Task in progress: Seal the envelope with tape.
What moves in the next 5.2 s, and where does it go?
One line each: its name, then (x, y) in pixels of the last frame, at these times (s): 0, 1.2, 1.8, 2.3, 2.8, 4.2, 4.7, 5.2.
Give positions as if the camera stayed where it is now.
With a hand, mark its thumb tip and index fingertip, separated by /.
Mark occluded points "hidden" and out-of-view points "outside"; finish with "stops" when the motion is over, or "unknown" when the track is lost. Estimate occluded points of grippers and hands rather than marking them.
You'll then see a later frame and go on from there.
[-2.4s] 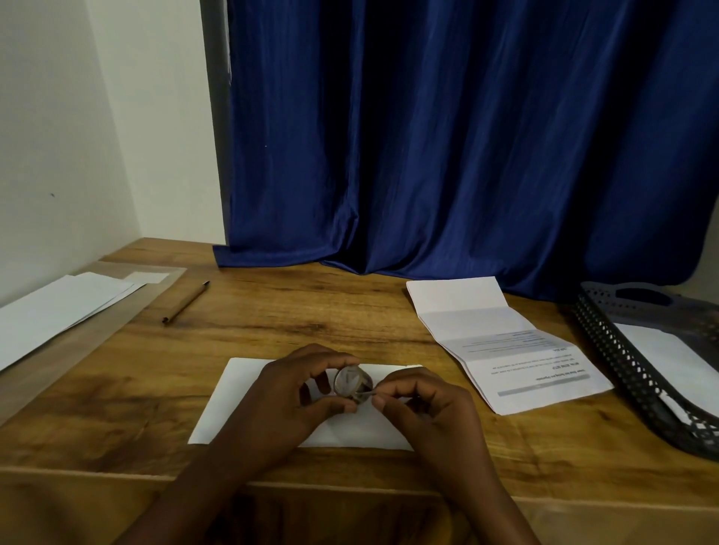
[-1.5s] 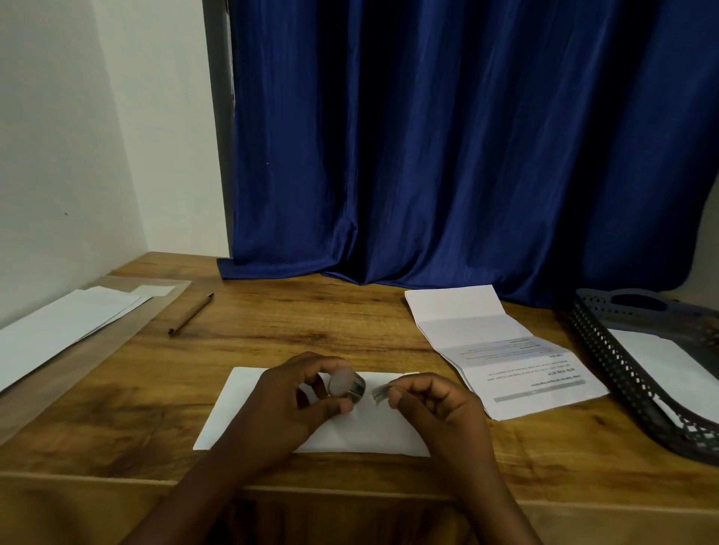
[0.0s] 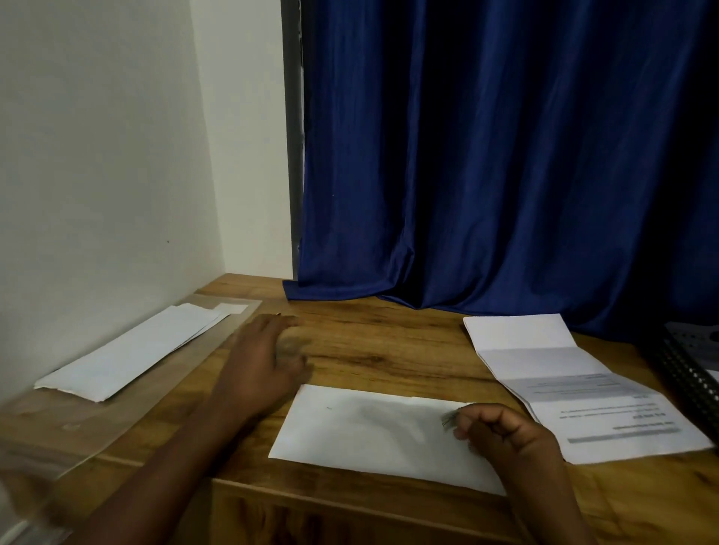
small tape roll: (291, 349) (264, 354) stops
piece of tape: (451, 420) (454, 417) (450, 420) (450, 419) (452, 420) (454, 410) (472, 417) hidden
white envelope: (388, 435) (388, 435) (388, 435) (388, 435) (388, 435) (388, 435) (400, 426) (701, 321)
left hand: (308, 357)/(301, 320) (455, 446)/(458, 405) (454, 445)/(457, 415) (453, 444)/(459, 413) (454, 446)/(454, 417) (462, 446)/(442, 372) (466, 449)/(448, 368) (496, 447)/(478, 377)
right hand: (464, 426)/(458, 434) (446, 406)/(448, 407) (439, 417)/(445, 401) (436, 407)/(448, 393) (435, 408)/(449, 395) (465, 376)/(455, 372) (448, 402)/(444, 398) outside

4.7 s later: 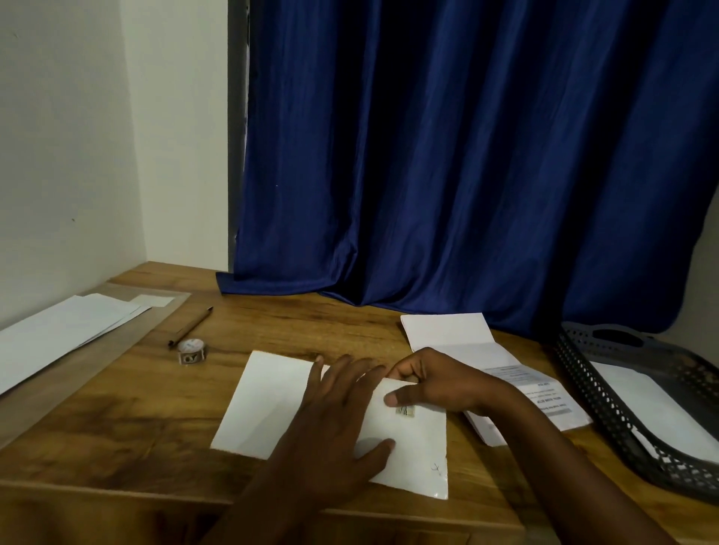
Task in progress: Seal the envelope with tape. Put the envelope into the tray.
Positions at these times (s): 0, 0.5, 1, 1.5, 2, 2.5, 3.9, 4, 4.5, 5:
white envelope: (337, 421) (590, 321) (668, 405) (651, 407) stops
printed paper sheet: (492, 366) (492, 366) (492, 366) (492, 366) (481, 364) (490, 357) (330, 428) (326, 432) (349, 434) (346, 435)
left hand: (399, 439)/(385, 362) (425, 435)/(412, 371) (456, 443)/(444, 404) (458, 443)/(445, 404) (458, 443)/(443, 401) (458, 444)/(445, 403) (336, 430)/(320, 379) (333, 435)/(315, 385) (341, 442)/(335, 388) (317, 425)/(309, 376)
right hand: (383, 395)/(379, 392) (642, 346)/(641, 352) (701, 422)/outside (701, 357)/(691, 364) (450, 398)/(473, 376) (464, 382)/(465, 374) (387, 501)/(367, 474) (382, 500)/(364, 463) (334, 419)/(338, 388) (381, 428)/(389, 386)

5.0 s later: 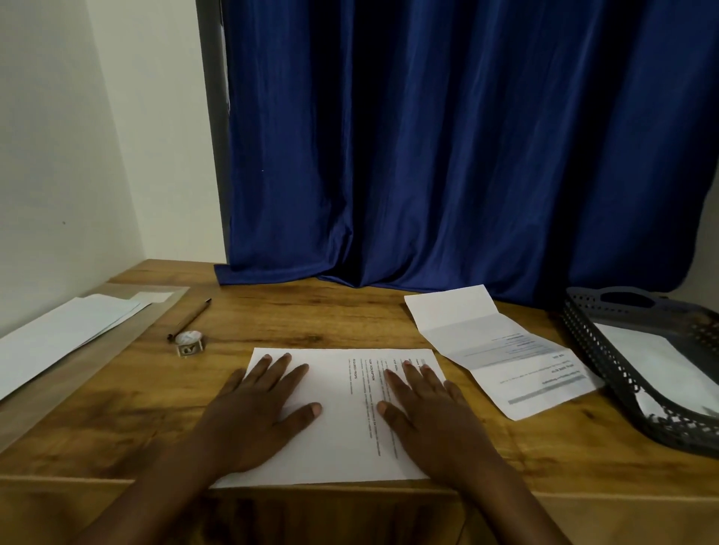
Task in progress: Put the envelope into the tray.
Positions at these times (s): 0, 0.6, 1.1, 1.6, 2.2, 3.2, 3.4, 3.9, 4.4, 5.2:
printed paper sheet: (346, 415) (344, 410) (343, 413) (349, 411) (351, 410) (346, 411) (343, 412) (323, 424) (339, 400) (338, 394)
left hand: (314, 406)/(307, 359) (385, 406)/(382, 367) (307, 389)/(298, 350) (307, 388)/(298, 349) (307, 388)/(298, 349) (316, 430)/(318, 375) (285, 431)/(282, 375) (288, 433)/(273, 406) (156, 330)/(248, 351) (315, 441)/(310, 363)
right hand: (380, 405)/(388, 364) (390, 400)/(392, 363) (387, 402)/(390, 365) (322, 395)/(333, 358) (307, 423)/(314, 380) (378, 420)/(390, 372) (380, 421)/(391, 372) outside/(318, 467) (389, 434)/(391, 399) (360, 393)/(372, 349)

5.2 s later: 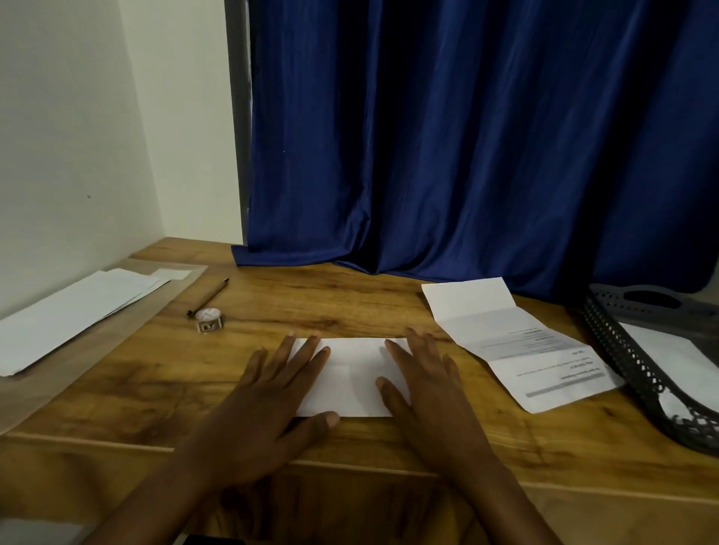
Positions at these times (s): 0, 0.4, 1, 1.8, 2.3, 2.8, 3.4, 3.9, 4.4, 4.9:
printed paper sheet: (355, 376) (354, 378) (353, 381) (354, 405) (362, 377) (364, 400) (375, 402) (365, 399) (356, 401) (381, 427)
left hand: (333, 419)/(329, 344) (333, 425)/(331, 359) (336, 439)/(329, 356) (286, 365)/(310, 357) (302, 353)/(325, 345) (322, 392)/(333, 373) (364, 412)/(363, 361) (354, 410)/(358, 359) (318, 399)/(315, 350) (327, 410)/(309, 341)
right hand: (376, 376)/(389, 334) (338, 402)/(342, 359) (380, 404)/(395, 349) (428, 389)/(415, 366) (416, 354)/(397, 340) (407, 423)/(389, 386) (388, 398)/(384, 356) (361, 410)/(370, 363) (380, 409)/(394, 366) (379, 429)/(377, 395)

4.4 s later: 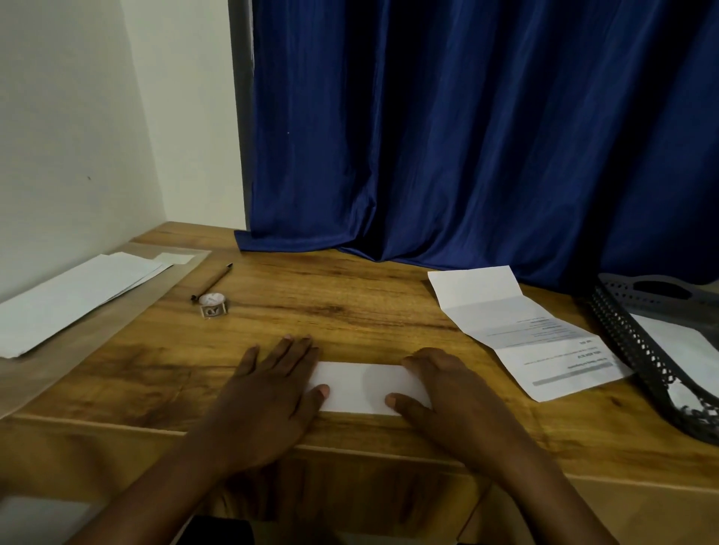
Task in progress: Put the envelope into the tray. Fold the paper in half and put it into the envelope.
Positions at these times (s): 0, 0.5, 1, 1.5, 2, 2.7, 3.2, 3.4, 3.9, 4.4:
printed paper sheet: (362, 388) (387, 414) (387, 422) (346, 379) (344, 385) (354, 381) (355, 379) (356, 380) (358, 384) (450, 438)
white envelope: (75, 299) (75, 299) (75, 299) (75, 299) (75, 299) (81, 285) (76, 277) (43, 241) (212, 227) (377, 339)
left hand: (324, 386)/(320, 337) (333, 396)/(315, 327) (328, 384)/(307, 319) (314, 362)/(325, 347) (296, 353)/(309, 350) (100, 316)/(63, 297) (48, 277)/(30, 305) outside (164, 263)/(179, 259) (376, 401)/(358, 425)
right hand: (386, 395)/(400, 354) (385, 416)/(383, 382) (366, 393)/(376, 405) (348, 350)/(348, 342) (348, 355)/(347, 354) (354, 352)/(369, 349) (355, 352)/(371, 352) (356, 352)/(369, 351) (358, 371)/(347, 353) (422, 354)/(421, 381)

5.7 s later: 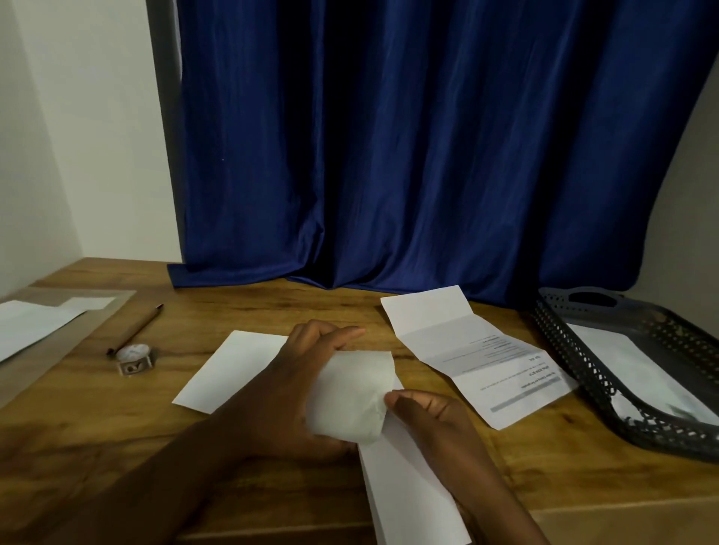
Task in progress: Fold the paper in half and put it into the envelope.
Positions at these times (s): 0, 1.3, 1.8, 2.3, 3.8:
printed paper sheet: (404, 470) (389, 483) (388, 465) (433, 422) (418, 405)
white envelope: (286, 388) (280, 400) (273, 394) (259, 390) (263, 384)
left hand: (362, 457)/(370, 332) (364, 465)/(385, 345) (362, 461)/(379, 349) (367, 420)/(364, 320) (358, 443)/(369, 342)
right hand: (379, 388)/(398, 410) (354, 392)/(366, 426) (368, 396)/(364, 419) (425, 398)/(429, 355) (364, 385)/(382, 342)

